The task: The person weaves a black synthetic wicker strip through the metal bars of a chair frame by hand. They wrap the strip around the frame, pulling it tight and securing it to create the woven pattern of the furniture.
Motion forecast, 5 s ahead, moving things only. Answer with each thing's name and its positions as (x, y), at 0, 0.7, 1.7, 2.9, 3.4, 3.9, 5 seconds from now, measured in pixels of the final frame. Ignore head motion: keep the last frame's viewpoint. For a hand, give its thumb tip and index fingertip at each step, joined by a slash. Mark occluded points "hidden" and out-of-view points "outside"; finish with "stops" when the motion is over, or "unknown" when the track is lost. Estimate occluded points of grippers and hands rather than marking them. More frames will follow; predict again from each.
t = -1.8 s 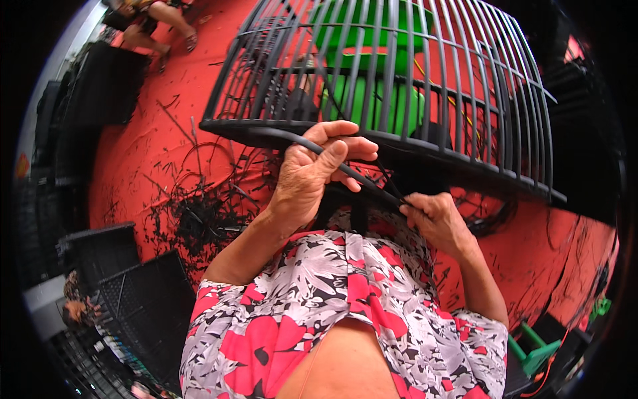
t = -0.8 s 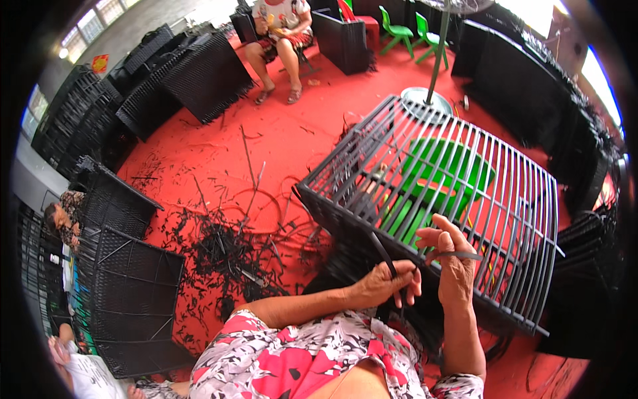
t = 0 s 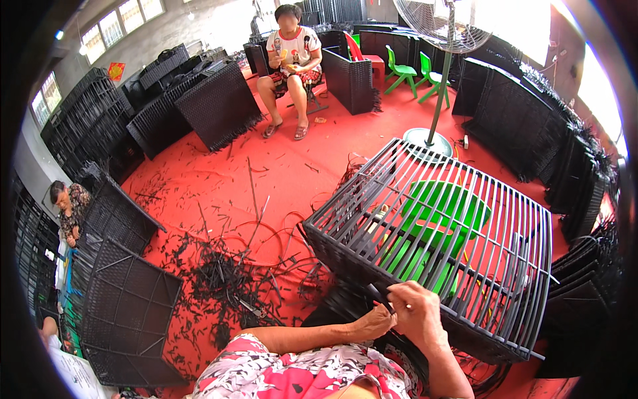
black synthetic wicker strip: (384, 302) (388, 314) (423, 339) (536, 312) (529, 323) (527, 310) (531, 299)
left hand: (403, 315)/(409, 313) (387, 309)/(391, 308) (425, 334)/(416, 337) (526, 308)/(524, 305) (520, 325)/(525, 318) (520, 313)/(519, 307) (511, 307)/(514, 293)
right hand: (394, 297)/(394, 289) (394, 317)/(398, 318) (428, 343)/(419, 346) (539, 319)/(538, 327) (534, 323)/(536, 326) (527, 319)/(530, 325) (528, 308)/(526, 319)

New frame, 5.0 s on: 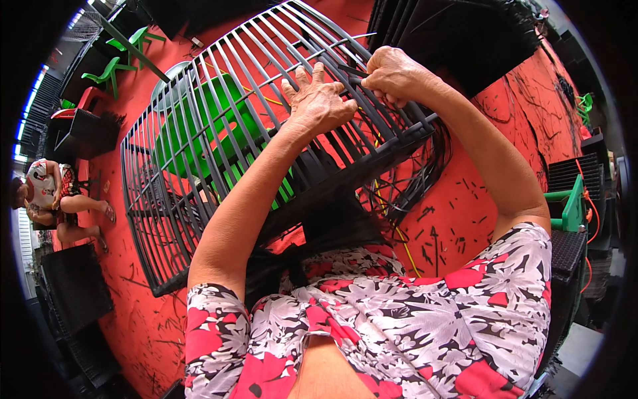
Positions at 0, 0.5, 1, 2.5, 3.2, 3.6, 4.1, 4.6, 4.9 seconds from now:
black synthetic wicker strip: (357, 74) (351, 84) (354, 91) (326, 75) (334, 96) (326, 105) (301, 95) (305, 106) (306, 114)
left hand: (350, 101)/(340, 87) (350, 96)/(332, 80) (352, 101)/(333, 82) (322, 72)/(323, 74) (328, 115)/(317, 97) (330, 111)/(324, 102) (297, 92)/(295, 86) (295, 125)/(287, 109) (313, 130)/(288, 119)
right hand: (366, 84)/(380, 93) (365, 90)/(377, 96) (364, 89)/(373, 91) (334, 76)/(325, 71) (344, 98)/(353, 108) (339, 107)/(342, 110) (309, 100)/(317, 105) (313, 108)/(323, 113) (319, 116)/(327, 118)

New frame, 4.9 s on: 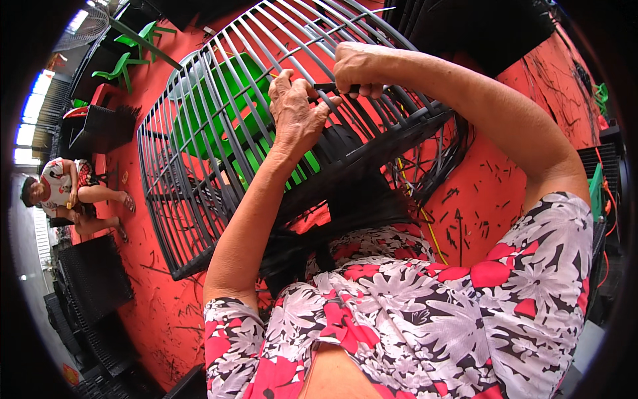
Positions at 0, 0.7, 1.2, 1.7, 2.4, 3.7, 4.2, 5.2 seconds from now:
black synthetic wicker strip: (331, 88) (332, 94) (318, 98) (307, 95) (306, 112) (298, 118) (305, 110) (306, 109)
left hand: (338, 104)/(312, 94) (338, 100)/(324, 88) (307, 97)/(306, 91) (296, 116)/(288, 105) (305, 115)/(296, 102) (279, 120)/(275, 122) (293, 115)/(292, 107) (311, 120)/(304, 113)
right hand: (344, 88)/(353, 91) (340, 97)/(350, 94) (313, 80)/(307, 75) (318, 94)/(332, 106) (318, 113)/(332, 118) (318, 108)/(322, 108) (322, 106)/(318, 103) (322, 111)/(305, 105)

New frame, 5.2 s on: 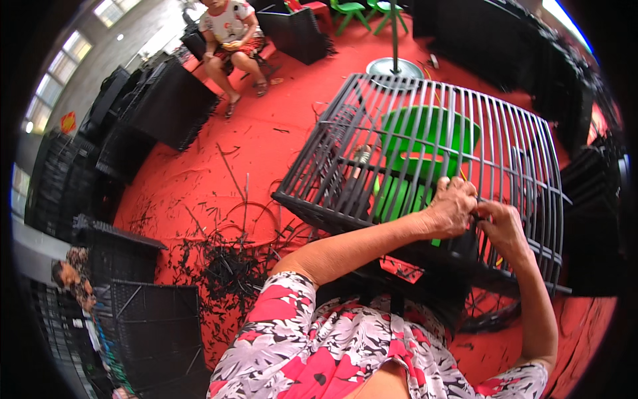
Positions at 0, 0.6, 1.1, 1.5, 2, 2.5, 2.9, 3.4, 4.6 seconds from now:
black synthetic wicker strip: (477, 210) (480, 201) (492, 191) (474, 201) (463, 203) (460, 184) (456, 188) (457, 186) (449, 190)
left hand: (470, 219)/(472, 210) (470, 196)/(469, 195) (460, 200)/(465, 199) (453, 201)/(454, 192) (460, 206)/(465, 194) (456, 177)/(456, 179) (439, 179)/(439, 178) (433, 191)/(431, 184) (444, 198)/(442, 185)
right hand: (483, 223)/(479, 208) (475, 204)/(475, 209) (491, 193)/(492, 211) (475, 206)/(487, 223) (468, 212)/(481, 219) (465, 189)/(463, 178) (459, 187)/(463, 201) (459, 178)/(461, 194) (452, 191)/(454, 197)

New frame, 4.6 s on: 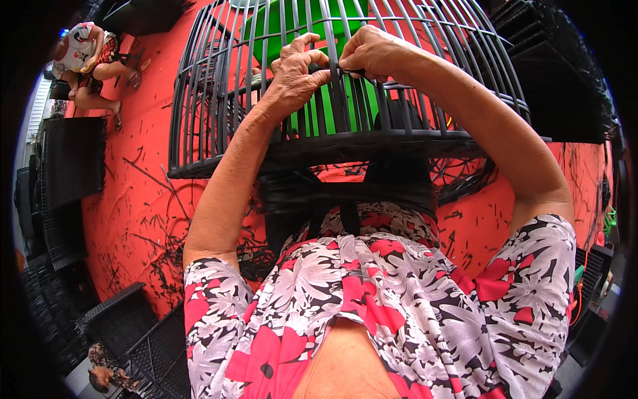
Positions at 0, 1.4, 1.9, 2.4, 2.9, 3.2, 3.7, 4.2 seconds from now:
black synthetic wicker strip: (337, 66) (317, 72) (309, 80) (269, 59) (291, 74) (280, 78) (293, 75) (289, 75)
left hand: (336, 77)/(328, 65) (303, 87)/(294, 64) (300, 80)/(297, 76) (255, 53)/(254, 50) (275, 79)/(272, 66) (280, 86)/(266, 63) (292, 82)/(296, 81) (290, 83)/(291, 81)
right hand: (340, 64)/(347, 71) (318, 65)/(324, 77) (311, 82)/(326, 90) (276, 63)/(285, 70) (289, 69)/(296, 80) (293, 79)/(299, 83) (296, 79)/(306, 75) (292, 78)/(298, 74)

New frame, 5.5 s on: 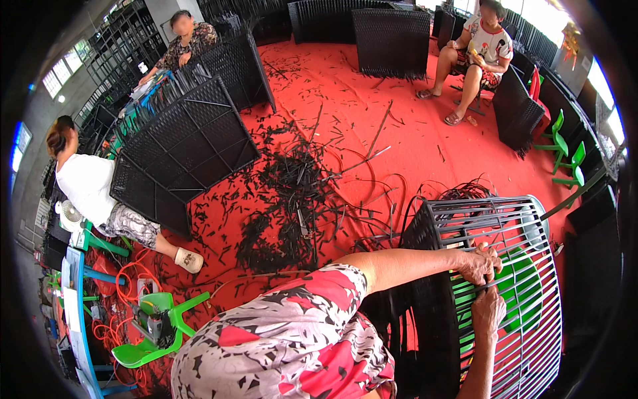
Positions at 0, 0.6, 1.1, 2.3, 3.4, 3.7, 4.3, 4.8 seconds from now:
black synthetic wicker strip: (485, 285) (486, 286) (482, 286) (472, 267) stops
left hand: (481, 290)/(483, 288) (479, 284)/(485, 285) (477, 286)/(484, 286) (464, 270)/(466, 270) stops
right hand: (486, 290)/(489, 292) (486, 289)/(488, 291) (483, 290)/(487, 293) (470, 273)/(472, 277) stops

